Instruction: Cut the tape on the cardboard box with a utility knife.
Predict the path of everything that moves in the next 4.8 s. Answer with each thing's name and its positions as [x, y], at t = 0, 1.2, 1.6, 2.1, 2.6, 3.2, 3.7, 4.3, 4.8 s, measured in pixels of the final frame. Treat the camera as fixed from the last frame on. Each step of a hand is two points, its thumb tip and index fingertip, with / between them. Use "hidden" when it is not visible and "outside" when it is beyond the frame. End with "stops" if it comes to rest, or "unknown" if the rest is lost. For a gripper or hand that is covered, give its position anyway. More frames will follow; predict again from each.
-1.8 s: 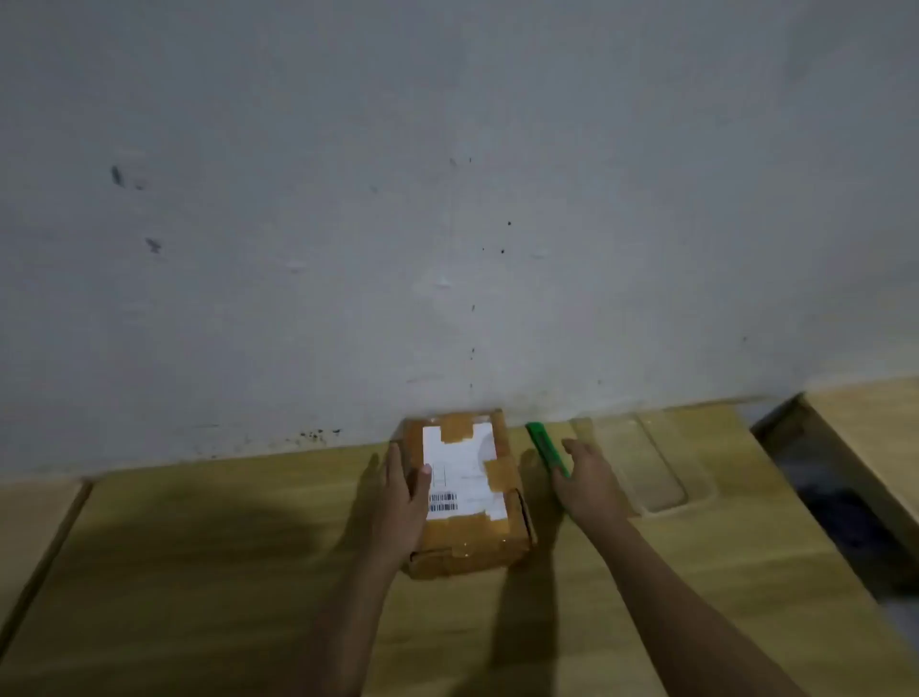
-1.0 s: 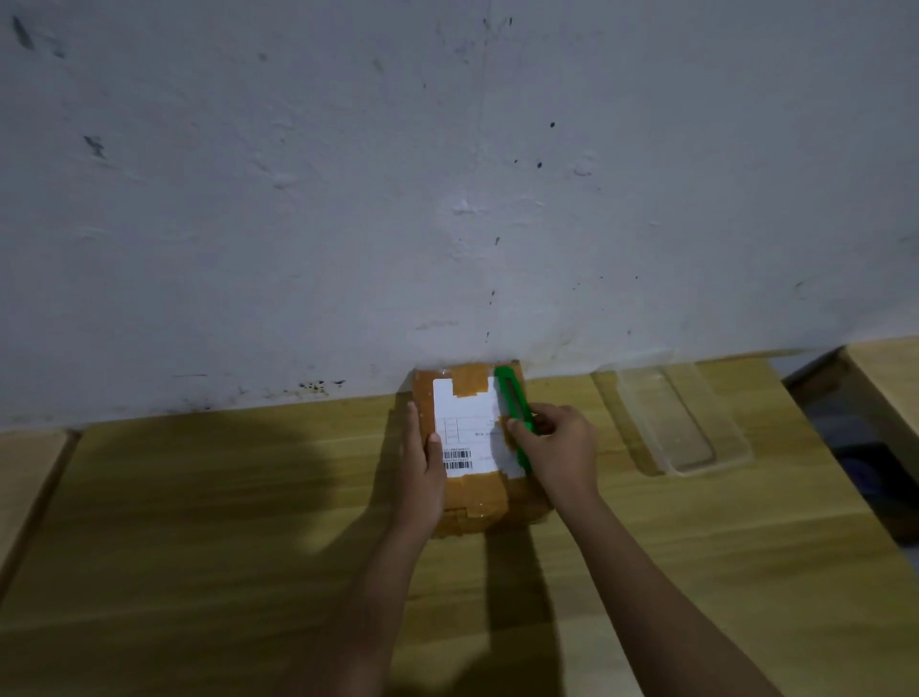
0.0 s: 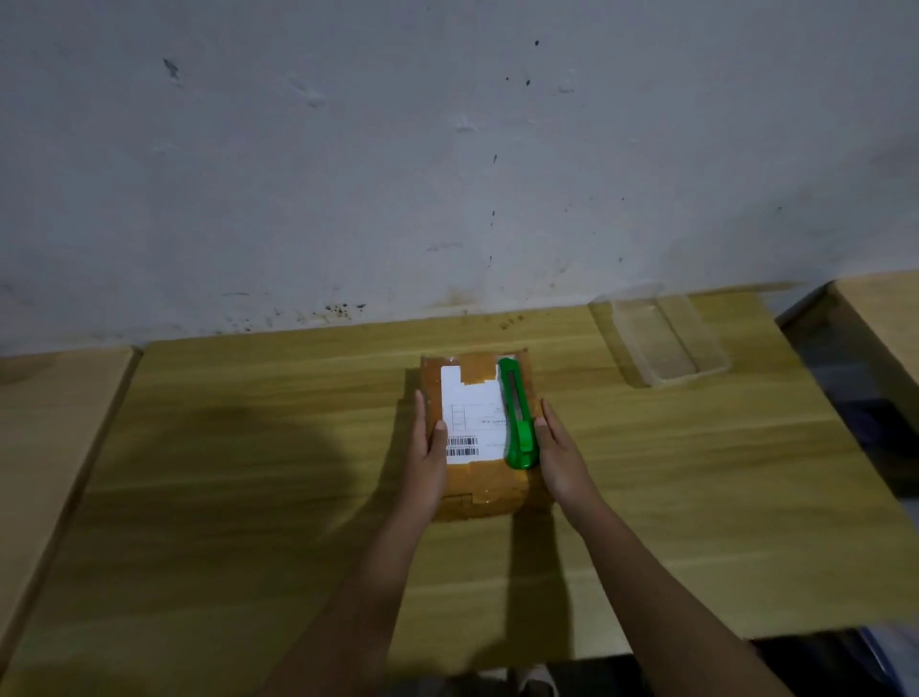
taped cardboard box with white label: [481, 434] [480, 477] [461, 459] [442, 432] [437, 411] [438, 411] [438, 408] [465, 438] [469, 440]
green utility knife: [517, 414] [553, 427] [559, 426] [540, 421] [521, 374] [511, 365] [537, 412] [568, 423] [568, 424]
left hand: [446, 422]/[420, 389] [438, 459]/[414, 419] [421, 425]/[395, 387] [401, 428]/[350, 409] [369, 400]/[335, 383] [368, 399]/[336, 382] [368, 401]/[339, 384] [455, 493]/[398, 421] [459, 490]/[397, 425]
right hand: [537, 416]/[541, 397] [560, 446]/[556, 431] [568, 434]/[561, 423] [541, 425]/[554, 421] [527, 382]/[518, 353] [526, 369]/[508, 344] [555, 419]/[534, 389] [576, 436]/[573, 406] [576, 436]/[575, 408]

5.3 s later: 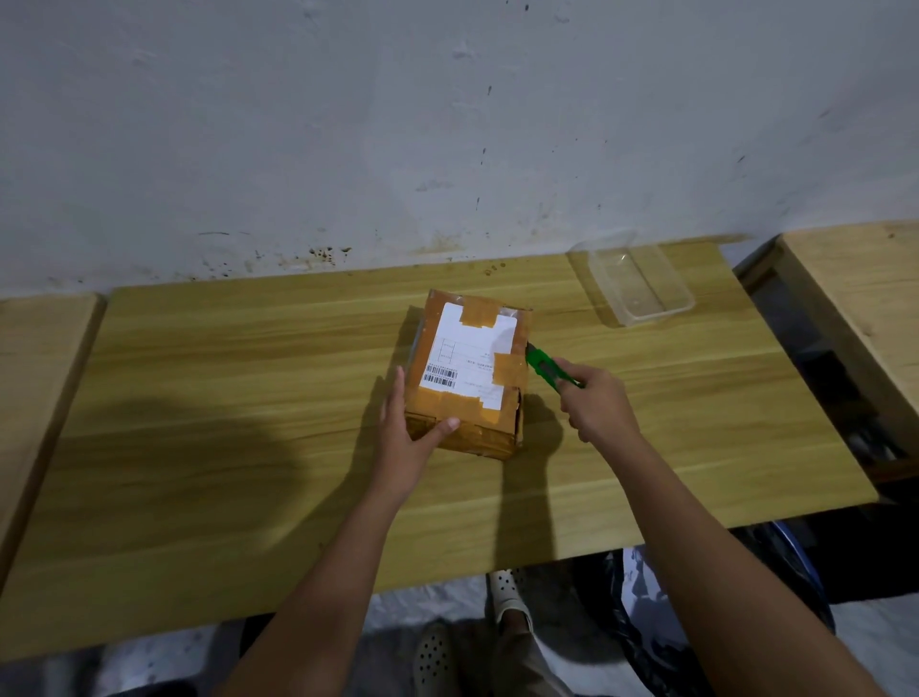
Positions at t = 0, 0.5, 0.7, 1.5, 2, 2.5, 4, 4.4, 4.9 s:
taped cardboard box with white label: [468, 372] [469, 373] [468, 372] [502, 376] [503, 369] [502, 372] [465, 336] [458, 319] [462, 317]
green utility knife: [550, 371] [557, 398] [554, 412] [616, 401] [605, 404] [596, 413] [599, 408] [580, 346] [554, 292]
left hand: [459, 413]/[396, 361] [460, 413]/[396, 363] [460, 412]/[396, 363] [524, 466]/[507, 367] [556, 450]/[514, 367] [542, 452]/[513, 373] [432, 352]/[403, 330] [414, 335]/[393, 312] [421, 333]/[395, 311]
right hand: [563, 380]/[553, 357] [575, 411]/[562, 386] [568, 421]/[556, 395] [625, 416]/[624, 386] [617, 414]/[610, 392] [613, 429]/[601, 401] [593, 423]/[602, 375] [571, 353]/[580, 333] [563, 309]/[573, 287]

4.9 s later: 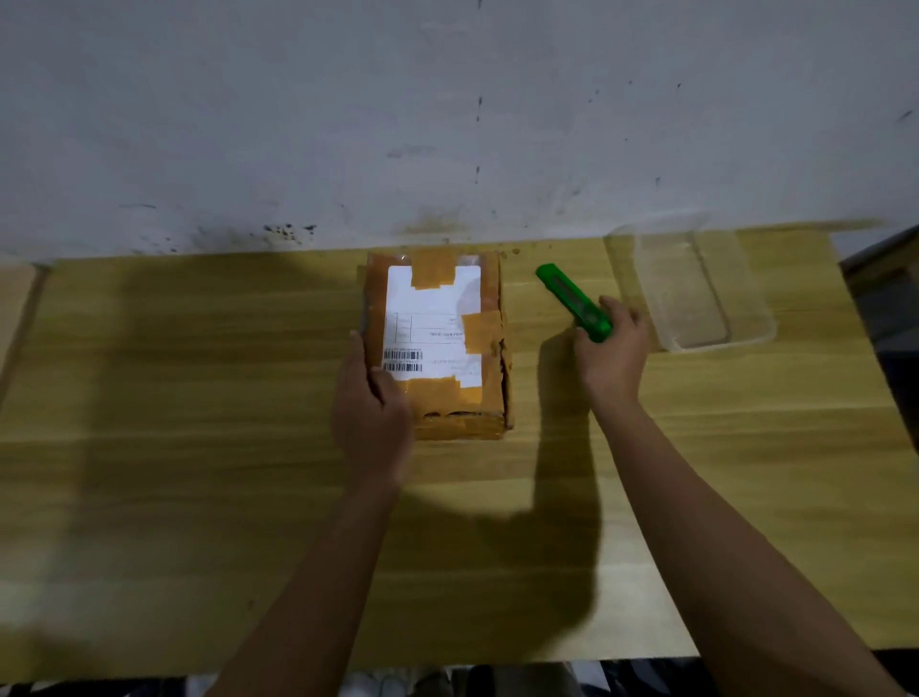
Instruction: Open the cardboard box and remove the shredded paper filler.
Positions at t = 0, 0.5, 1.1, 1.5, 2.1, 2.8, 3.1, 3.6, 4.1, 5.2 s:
taped cardboard box with white label: [438, 342] [438, 340] [425, 346] [429, 392] [414, 408] [395, 370] [411, 344] [422, 367] [415, 372] [406, 373]
green utility knife: [574, 302] [580, 277] [577, 286] stops
left hand: [377, 366]/[352, 328] [384, 356]/[353, 330] [369, 357]/[339, 334] [362, 442]/[323, 402] [356, 474]/[333, 414] [258, 247]/[292, 239] [335, 263]/[301, 224] [360, 289]/[326, 247] [340, 312]/[304, 262] [387, 371]/[375, 363]
right hand: [583, 327]/[603, 296] [570, 297]/[597, 277] [504, 296]/[500, 265] [523, 417]/[532, 394] [497, 447]/[506, 410] [478, 227]/[486, 196] [456, 242]/[472, 198] [473, 281]/[492, 248] [488, 313]/[491, 277] [439, 364]/[448, 351]

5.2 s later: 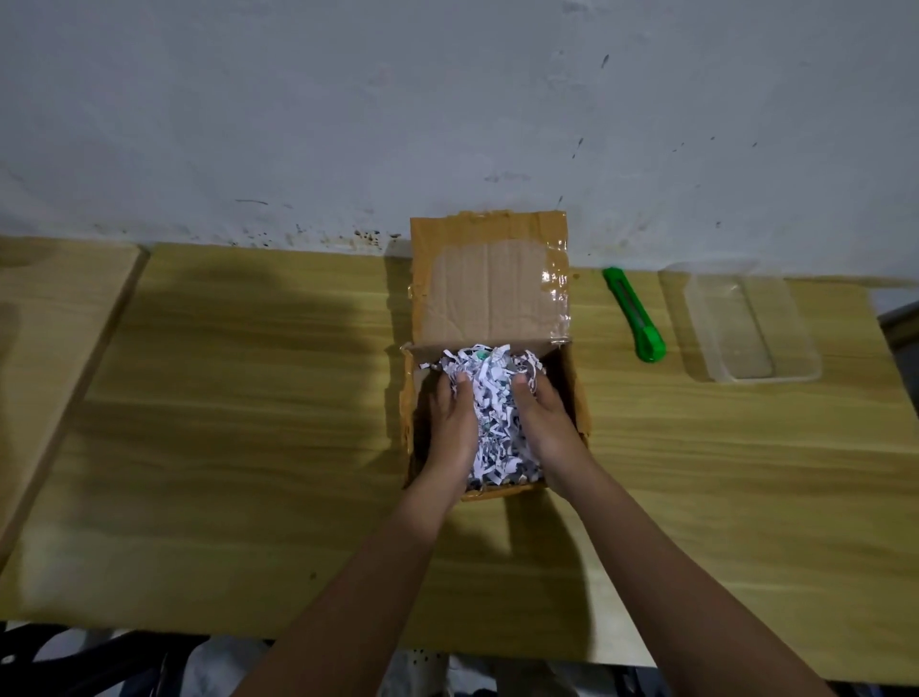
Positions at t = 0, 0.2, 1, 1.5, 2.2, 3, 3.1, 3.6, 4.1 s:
bunch of shredded white paper: [494, 414] [491, 415] [488, 402] [484, 391] [496, 374] [820, 486] [799, 501] [788, 519] [804, 528]
small green bottle: [481, 354] [484, 354] [482, 347] [476, 335] [494, 310] [840, 429] [816, 442] [805, 446] [822, 444]
left hand: [463, 370]/[445, 364] [457, 372]/[452, 363] [460, 365]/[457, 353] [456, 363]/[452, 348] [461, 348]/[463, 328] [843, 452]/[823, 445] [812, 462]/[795, 450] [799, 470]/[773, 443] [787, 475]/[806, 452]
right hand: [512, 369]/[514, 359] [512, 370]/[501, 369] [507, 369]/[491, 369] [504, 364]/[484, 356] [523, 358]/[503, 339] [884, 494]/[858, 465] [857, 501]/[840, 475] [885, 508]/[885, 484] outside/[911, 496]

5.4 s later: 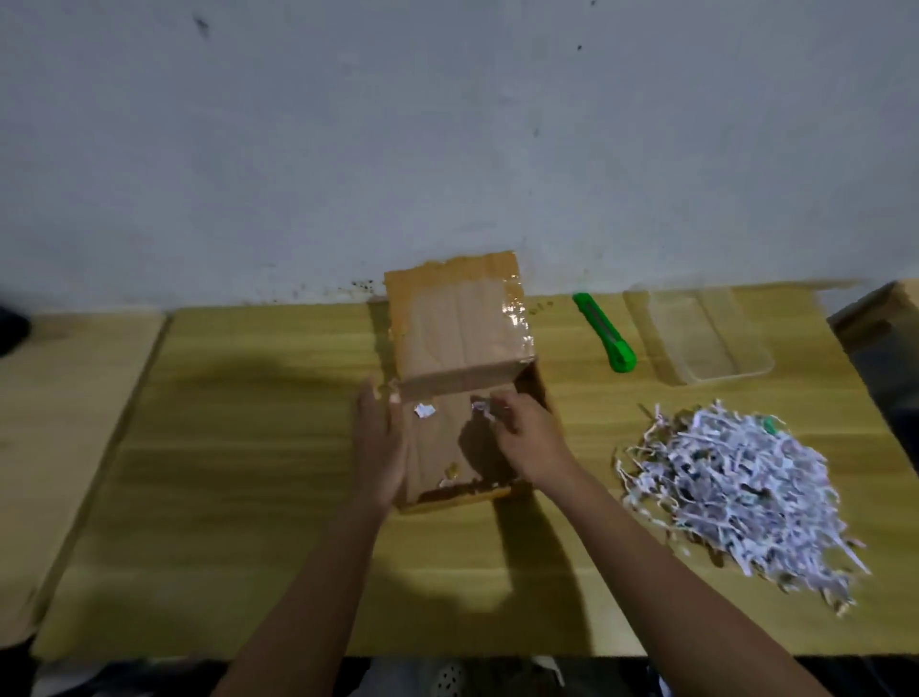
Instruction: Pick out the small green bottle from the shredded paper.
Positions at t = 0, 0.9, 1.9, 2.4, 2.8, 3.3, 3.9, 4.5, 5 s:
taped cardboard box with white label: [465, 395] [479, 383] stops
small bunch of white paper scraps: [481, 408] [454, 446] [419, 452] [419, 452] [410, 453] [419, 446] [430, 438] [415, 433] [416, 437]
left hand: [394, 395]/[377, 378] [398, 391]/[393, 365] stops
right hand: [494, 418]/[488, 390] [469, 422]/[445, 436] [475, 455]/[461, 447] [441, 483]/[418, 420] [420, 470]/[409, 450] [419, 481]/[414, 481] [437, 441]/[431, 432] [409, 449]/[408, 433] [413, 444]/[406, 440]

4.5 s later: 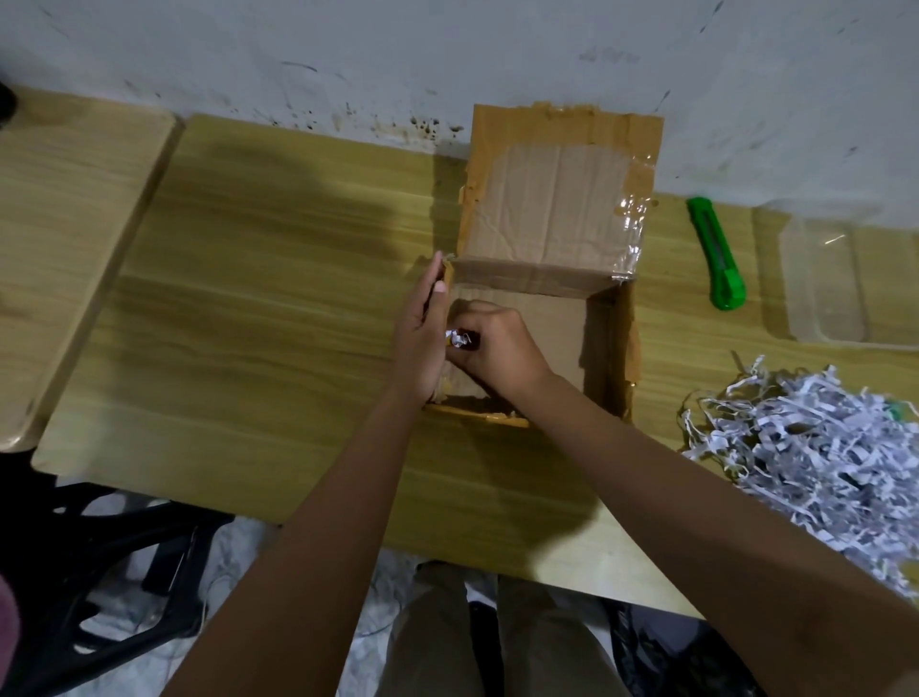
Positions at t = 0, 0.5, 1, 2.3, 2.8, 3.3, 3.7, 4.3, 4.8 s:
bunch of shredded white paper: [818, 460] [818, 460] [818, 460] [832, 478] [831, 477] [829, 469] [825, 468] [810, 477] [801, 480]
small bunch of white paper scraps: [458, 338] [458, 343] [469, 332] outside hidden hidden hidden hidden hidden
left hand: [443, 284]/[441, 253] [444, 284]/[439, 252] [441, 282]/[435, 252] [852, 441]/[852, 395] [863, 435]/[873, 398] [852, 485]/[844, 404] [837, 476]/[871, 420] [874, 436]/[884, 409] [815, 424]/[817, 393]
right hand: [443, 352]/[444, 334] [449, 348]/[441, 342] [472, 330]/[465, 326] outside outside outside/[904, 482] [874, 494]/outside [912, 444]/[903, 423] [854, 392]/[883, 406]

